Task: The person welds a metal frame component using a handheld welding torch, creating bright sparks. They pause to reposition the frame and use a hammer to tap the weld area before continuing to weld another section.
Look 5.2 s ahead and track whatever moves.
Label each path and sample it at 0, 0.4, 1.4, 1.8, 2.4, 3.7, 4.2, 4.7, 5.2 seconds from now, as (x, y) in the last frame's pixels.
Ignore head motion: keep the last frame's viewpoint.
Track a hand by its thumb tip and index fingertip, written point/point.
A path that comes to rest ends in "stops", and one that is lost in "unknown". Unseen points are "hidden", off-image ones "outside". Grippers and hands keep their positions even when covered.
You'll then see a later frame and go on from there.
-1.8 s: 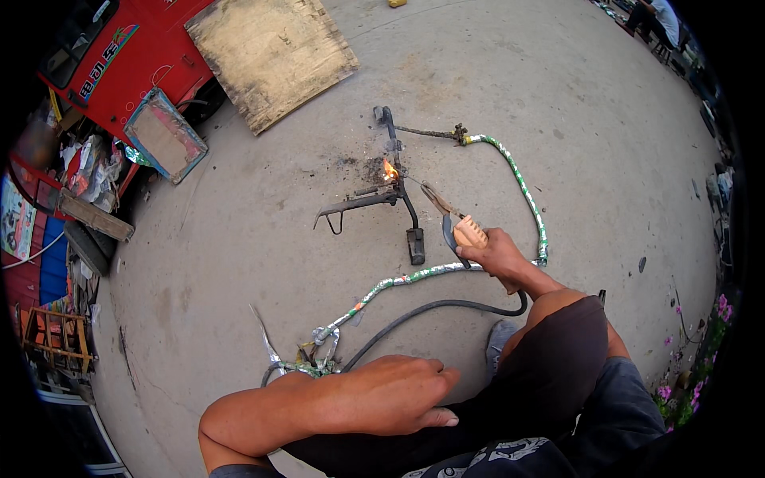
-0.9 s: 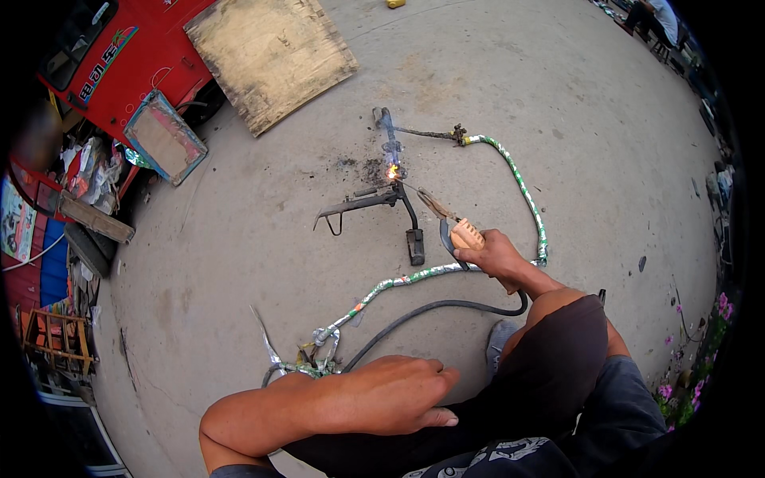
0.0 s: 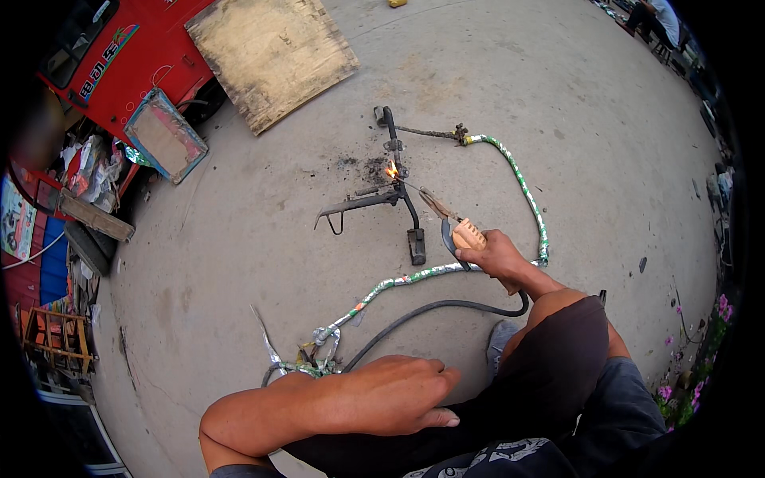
welding electrode holder with orange handle: (466, 233) (465, 233) (466, 233) (466, 233) (486, 217) (584, 253) (581, 256) stops
left hand: (454, 423)/(436, 391) (454, 422)/(435, 391) (454, 420)/(437, 389) (454, 419)/(437, 389) (454, 417)/(435, 386) (361, 276)/(340, 264) (334, 232)/(306, 222) (341, 228)/(319, 225) (337, 213)/(321, 223)
right hand: (457, 254)/(478, 252) (457, 254)/(477, 251) (457, 256)/(477, 253) (456, 255)/(476, 253) (474, 233)/(486, 237) (572, 266)/(583, 266) (569, 272)/(581, 270) (579, 275)/(584, 282) (593, 288)/(595, 295)

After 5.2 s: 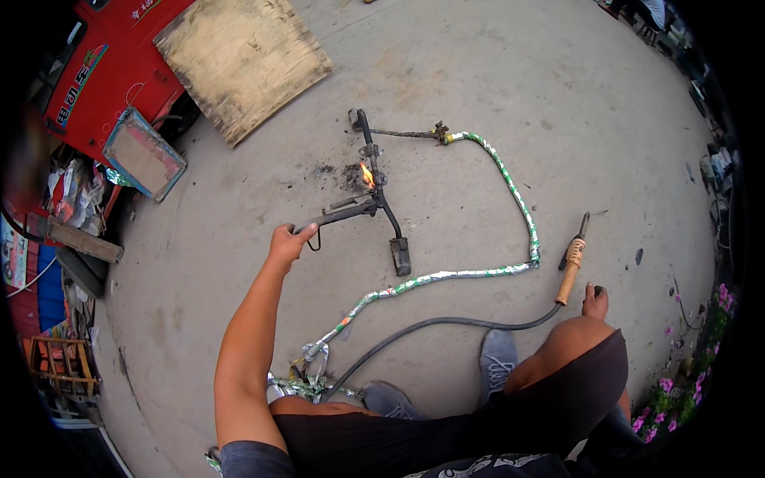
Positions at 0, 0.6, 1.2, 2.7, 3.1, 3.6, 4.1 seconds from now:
black metal footrest frame with kickstand: (378, 189) (375, 169) (368, 154) (402, 207) (406, 211) (404, 207) (391, 205)
left hand: (316, 225)/(302, 236) (308, 184)/(293, 203) (300, 147)/(261, 164) (390, 285)/(367, 279) (403, 302)/(382, 287) (396, 299)/(380, 285) (369, 290)/(360, 274)
right hand: (589, 284)/(592, 290) (596, 288)/(597, 294) (599, 303)/(600, 306) (569, 258)/(567, 256) (558, 277)/(558, 274) (558, 290)/(558, 286) (567, 301)/(568, 298)

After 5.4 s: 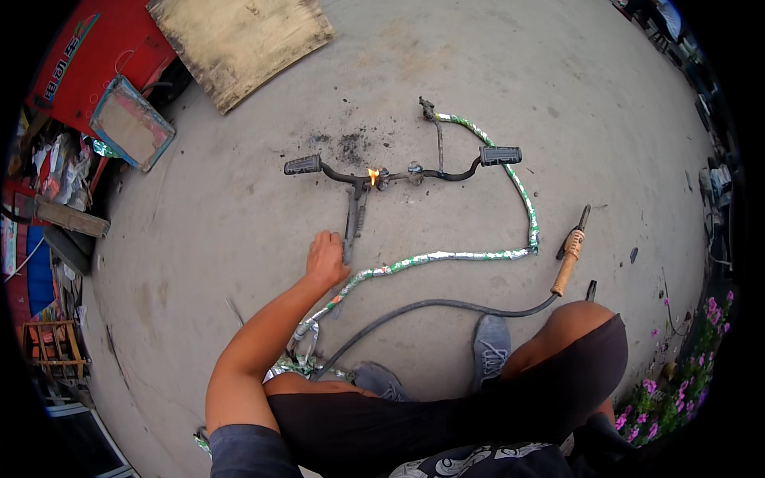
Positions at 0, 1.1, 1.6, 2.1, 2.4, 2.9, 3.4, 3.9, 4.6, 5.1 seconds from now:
hammer with wooden handle: (591, 293) (589, 307) (512, 252) (417, 161) (409, 182) (409, 181) (403, 175) (404, 182) stops
left hand: (343, 266)/(337, 243) (413, 384)/(405, 336) (426, 443)/(418, 407) (418, 466)/(406, 434) (416, 471)/(405, 440) (415, 470)/(405, 440) (415, 471)/(407, 439) (422, 471)/(410, 435) (420, 471)/(409, 436) (419, 472)/(412, 443)
right hand: (554, 297)/(558, 295) (572, 323)/(579, 324) (527, 266)/(521, 265) (421, 175)/(431, 188) (415, 188)/(425, 190) (418, 191)/(425, 188) (411, 187)/(419, 186) stops

